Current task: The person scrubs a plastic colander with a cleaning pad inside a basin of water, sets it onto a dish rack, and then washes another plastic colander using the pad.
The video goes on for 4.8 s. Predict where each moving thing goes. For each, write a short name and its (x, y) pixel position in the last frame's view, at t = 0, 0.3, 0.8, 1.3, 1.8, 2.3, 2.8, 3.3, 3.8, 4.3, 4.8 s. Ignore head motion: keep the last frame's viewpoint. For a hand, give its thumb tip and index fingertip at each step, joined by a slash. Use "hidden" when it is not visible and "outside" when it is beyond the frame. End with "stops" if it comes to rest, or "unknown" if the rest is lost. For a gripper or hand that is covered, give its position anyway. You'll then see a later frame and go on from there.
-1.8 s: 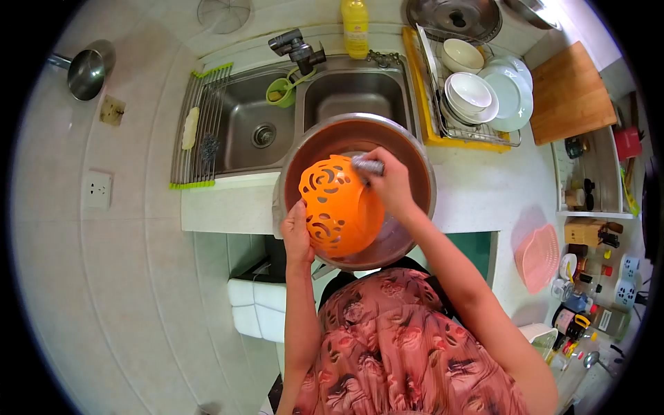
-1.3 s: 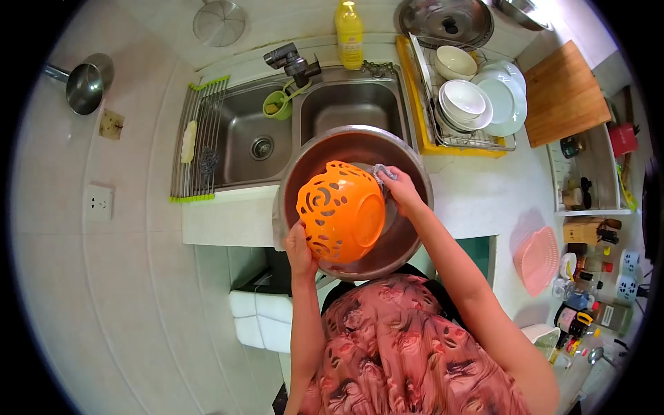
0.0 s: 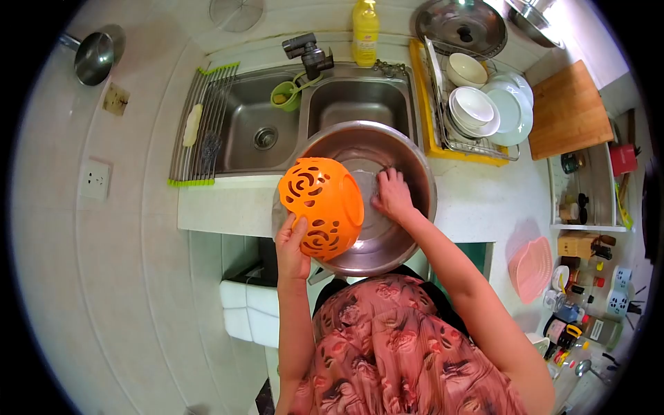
orange plastic colander with floral cutouts: (323, 206) (319, 210) (326, 201) (339, 206) (332, 206) (342, 202) (337, 208) (333, 206) (331, 203) (364, 191) (382, 184)
gray cleaning pad: (381, 183) (377, 184) (336, 206) (360, 176) (374, 182) (372, 178) (379, 172) (374, 189) (387, 200) hidden hidden
left hand: (302, 217)/(305, 203) (290, 220)/(299, 208) (307, 202)/(320, 192) (311, 209)/(324, 210) (305, 226)/(311, 217) (318, 221)/(316, 199) (306, 225)/(304, 205) (298, 219)/(297, 202) (300, 216)/(297, 198) (376, 252)/(392, 231) (365, 248)/(376, 234)
right hand: (379, 194)/(378, 179) (379, 204)/(373, 197) (335, 211)/(337, 196) (353, 178)/(358, 171) (378, 204)/(372, 190) (367, 180)/(366, 169) (375, 175)/(379, 169) (371, 193)/(375, 180) (385, 208)/(387, 195) (436, 189)/(411, 186) (412, 217)/(411, 199)

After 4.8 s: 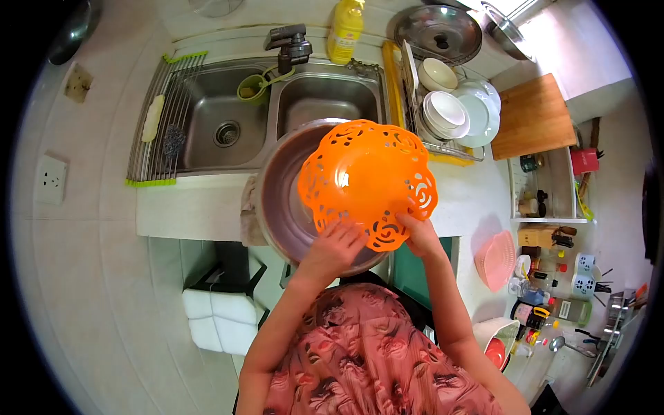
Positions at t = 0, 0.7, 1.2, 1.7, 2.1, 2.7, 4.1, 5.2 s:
orange plastic colander with floral cutouts: (367, 183) (376, 182) (350, 199) (371, 178) (367, 172) (374, 165) outside outside
left hand: (354, 247)/(365, 233) (324, 222)/(314, 192) (295, 214)/(291, 187) (331, 194)/(323, 177) (337, 216)/(321, 201) (343, 195)/(326, 179) (468, 7)/outside (469, 242)/(470, 240)
right hand: (396, 215)/(393, 197) (399, 212)/(399, 196) (393, 219)/(408, 180) (426, 173)/(425, 144) (411, 175)/(400, 165) (426, 148)/(422, 122) outside (476, 247)/(477, 241)

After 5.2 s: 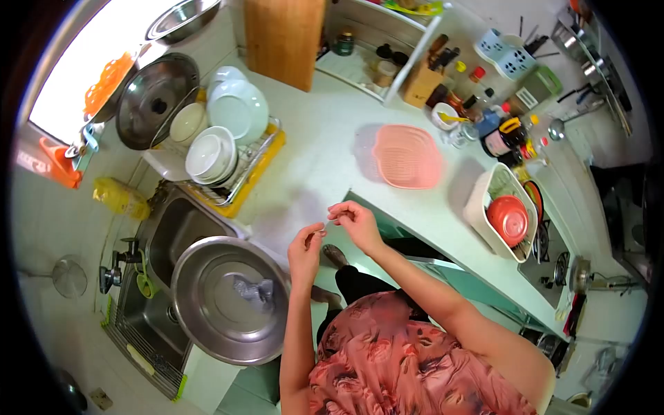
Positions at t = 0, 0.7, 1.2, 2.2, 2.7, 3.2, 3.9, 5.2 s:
pink square plastic colander: (408, 157) (382, 155) (274, 228) (225, 294) (218, 297) (231, 310) (216, 298) (224, 277)
gray cleaning pad: (254, 292) (254, 292) (254, 292) (231, 310) (240, 311) (212, 317) (241, 314) (235, 311)
left hand: (319, 233)/(321, 225) (346, 224)/(346, 217) (274, 286)/(256, 275) (235, 314)/(228, 312) (235, 316)/(228, 319) (210, 322)/(202, 322) (234, 316)/(237, 315) (229, 314)/(224, 311)
right hand: (340, 215)/(333, 212) (385, 188)/(375, 187) (321, 264)/(311, 242) (236, 301)/(233, 267) (232, 301)/(216, 271) (250, 306)/(224, 282) (242, 315)/(230, 280) (251, 294)/(241, 270)

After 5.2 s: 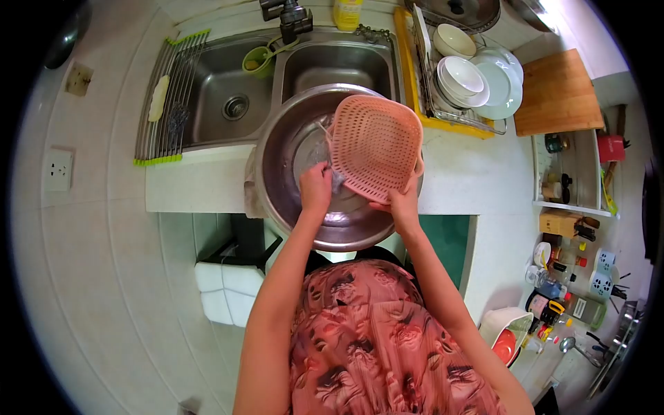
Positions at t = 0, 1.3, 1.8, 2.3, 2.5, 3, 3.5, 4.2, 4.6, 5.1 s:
pink square plastic colander: (376, 147) (363, 159) (353, 156) (360, 157) (367, 154) (379, 151) (370, 165) (351, 149) (357, 147) (363, 155)
gray cleaning pad: (331, 175) (340, 189) (329, 189) (355, 200) (299, 165) (318, 175) (312, 174) (309, 180) (315, 175) (316, 171)
left hand: (331, 172)/(327, 163) (341, 211)/(354, 195) (340, 208)/(349, 193) (349, 206)/(358, 191) (301, 178)/(297, 158) (316, 178)/(312, 173) (315, 170)/(316, 168) (314, 176)/(314, 181) (323, 178)/(319, 185) (323, 173)/(316, 178)
right hand: (389, 188)/(402, 164) (398, 176)/(392, 169) (388, 167)/(390, 164) (391, 181)/(396, 163) (400, 177)/(407, 154) (402, 189)/(406, 176) (396, 200)/(397, 184) (395, 187)/(413, 156) (383, 189)/(383, 174) (393, 195)/(397, 172)

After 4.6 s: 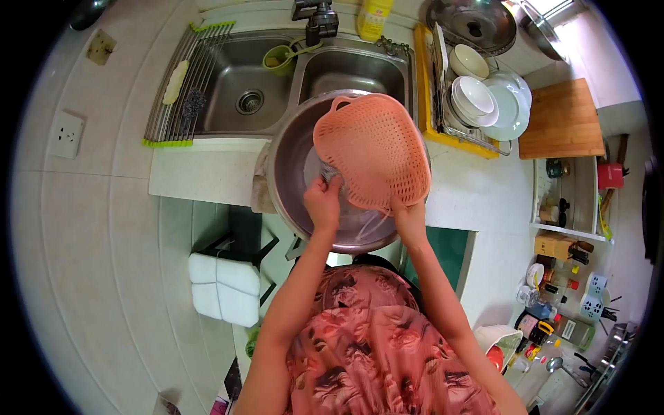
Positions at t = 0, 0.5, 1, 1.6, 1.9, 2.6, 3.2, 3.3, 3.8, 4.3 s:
pink square plastic colander: (372, 153) (377, 160) (379, 164) (387, 160) (388, 161) (390, 164) (386, 171) (386, 170) (386, 162) (386, 156)
gray cleaning pad: (329, 174) (329, 172) (337, 189) (354, 186) (353, 182) (343, 163) (324, 170) (342, 182) (348, 182) (351, 180)
left hand: (336, 179)/(331, 185) (336, 174)/(327, 179) (330, 191)/(330, 183) (356, 200)/(345, 193) (359, 191)/(352, 188) (343, 171)/(338, 173) (341, 185)/(330, 173) (350, 189)/(341, 177) (351, 192)/(345, 179) (357, 189)/(354, 193)
right hand: (394, 195)/(394, 181) (402, 201)/(407, 180) (404, 191)/(430, 163) (402, 204)/(408, 190) (402, 208)/(405, 191) (410, 211)/(418, 185) (411, 200)/(436, 172) unknown

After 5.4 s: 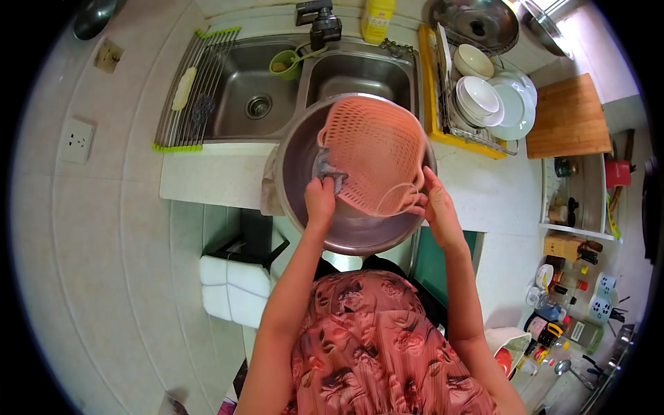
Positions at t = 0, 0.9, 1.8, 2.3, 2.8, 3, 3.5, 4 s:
pink square plastic colander: (373, 156) (389, 165) (390, 155) (395, 158) (392, 158) (388, 158) (394, 165) (390, 173)
gray cleaning pad: (328, 170) (341, 168) (329, 162) (359, 178) (357, 179) (350, 178) (346, 165) (340, 166)
left hand: (329, 178)/(327, 183) (342, 176)/(338, 184) (333, 180)/(337, 167) (367, 196)/(368, 183) (349, 181)/(338, 180) (353, 180)/(354, 189) (340, 167)/(338, 173) (336, 169)/(333, 172)
right hand: (429, 186)/(422, 170) (401, 214)/(410, 190) (416, 190)/(438, 160) (413, 195)/(435, 174) (404, 202)/(436, 179) (401, 201)/(434, 179) (424, 209)/(439, 176) (427, 201)/(435, 168)

